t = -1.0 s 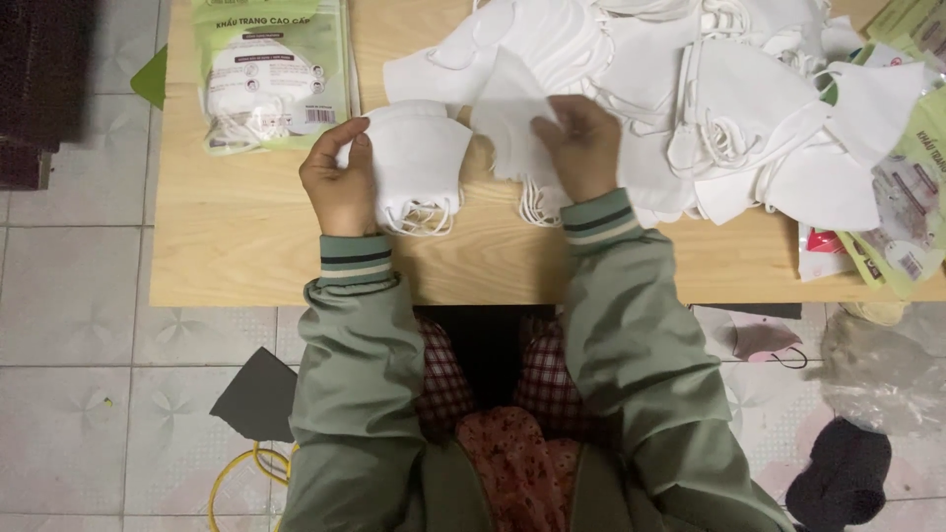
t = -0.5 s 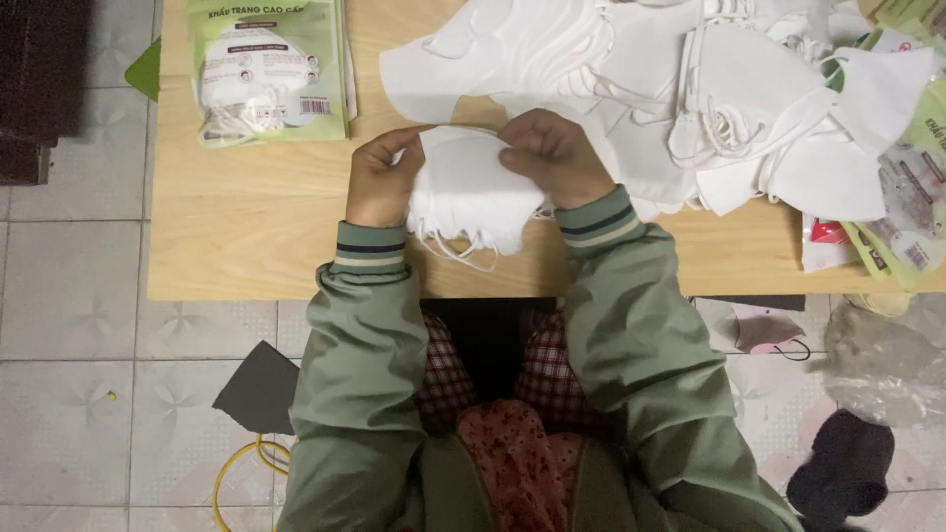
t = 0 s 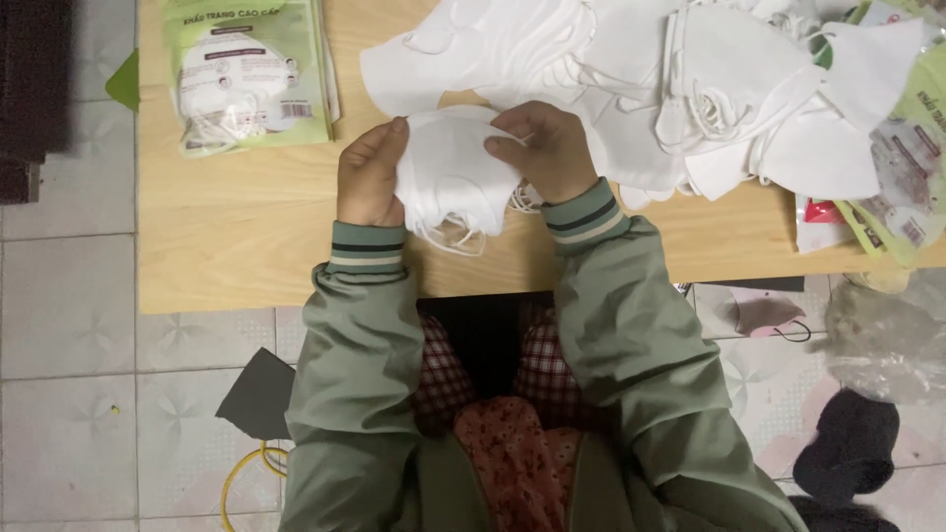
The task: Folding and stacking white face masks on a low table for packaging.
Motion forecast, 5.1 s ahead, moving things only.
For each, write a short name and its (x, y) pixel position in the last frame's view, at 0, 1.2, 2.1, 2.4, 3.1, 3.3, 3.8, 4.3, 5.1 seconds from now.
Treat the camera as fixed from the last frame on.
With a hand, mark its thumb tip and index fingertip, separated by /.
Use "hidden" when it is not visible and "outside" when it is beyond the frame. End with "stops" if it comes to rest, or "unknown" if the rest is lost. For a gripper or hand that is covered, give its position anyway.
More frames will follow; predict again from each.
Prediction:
stack of white face masks: (446, 167) (451, 160) (441, 155) (453, 165) (463, 155) (464, 155) (442, 161) (462, 165) (447, 155)
white folded face mask: hidden hidden (539, 139) (489, 164) (468, 155) (467, 155) hidden hidden hidden
white folded face mask: hidden hidden hidden hidden hidden hidden (488, 145) (466, 162) hidden
left hand: (396, 124)/(407, 126) (402, 123)/(406, 118) (400, 126)/(403, 107) (426, 131)/(430, 116) (419, 125)/(430, 115) (421, 124)/(431, 114) (401, 119)/(413, 110) (429, 132)/(433, 121) (399, 131)/(410, 112)
right hand: (487, 145)/(499, 126) (517, 121)/(523, 117) (557, 125)/(565, 110) (516, 145)/(515, 135) (521, 122)/(520, 119) (501, 142)/(511, 124) (526, 120)/(532, 110) (503, 133)/(511, 126) (580, 106)/(587, 96)

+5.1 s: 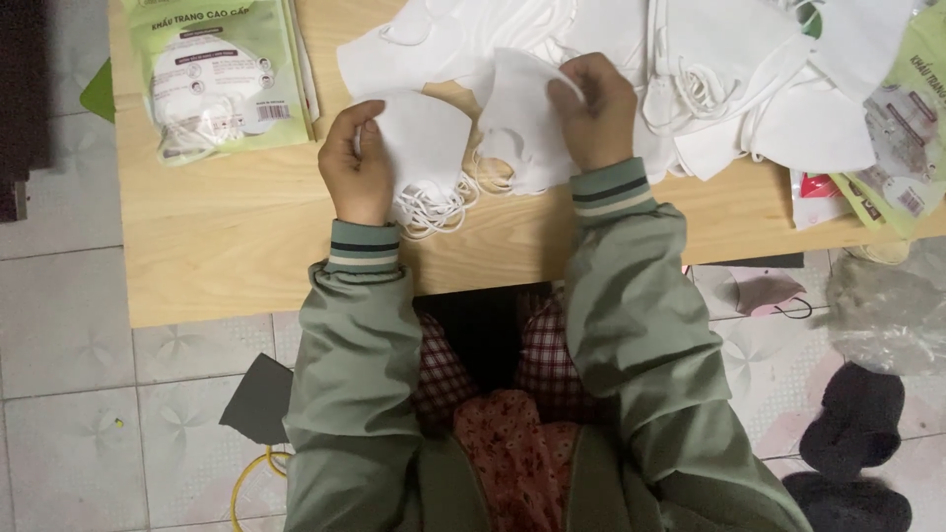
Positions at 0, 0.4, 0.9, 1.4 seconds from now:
stack of white face masks: (421, 151) (439, 165) (422, 147) (422, 148)
white folded face mask: (526, 118) (460, 166) (425, 142) hidden
left hand: (369, 129)/(379, 108) (416, 129)/(418, 115) (369, 122)/(361, 93) (367, 126)/(372, 104)
right hand: (554, 90)/(561, 79) (480, 140)/(481, 124) (544, 135)/(563, 98) (563, 94)/(567, 91)

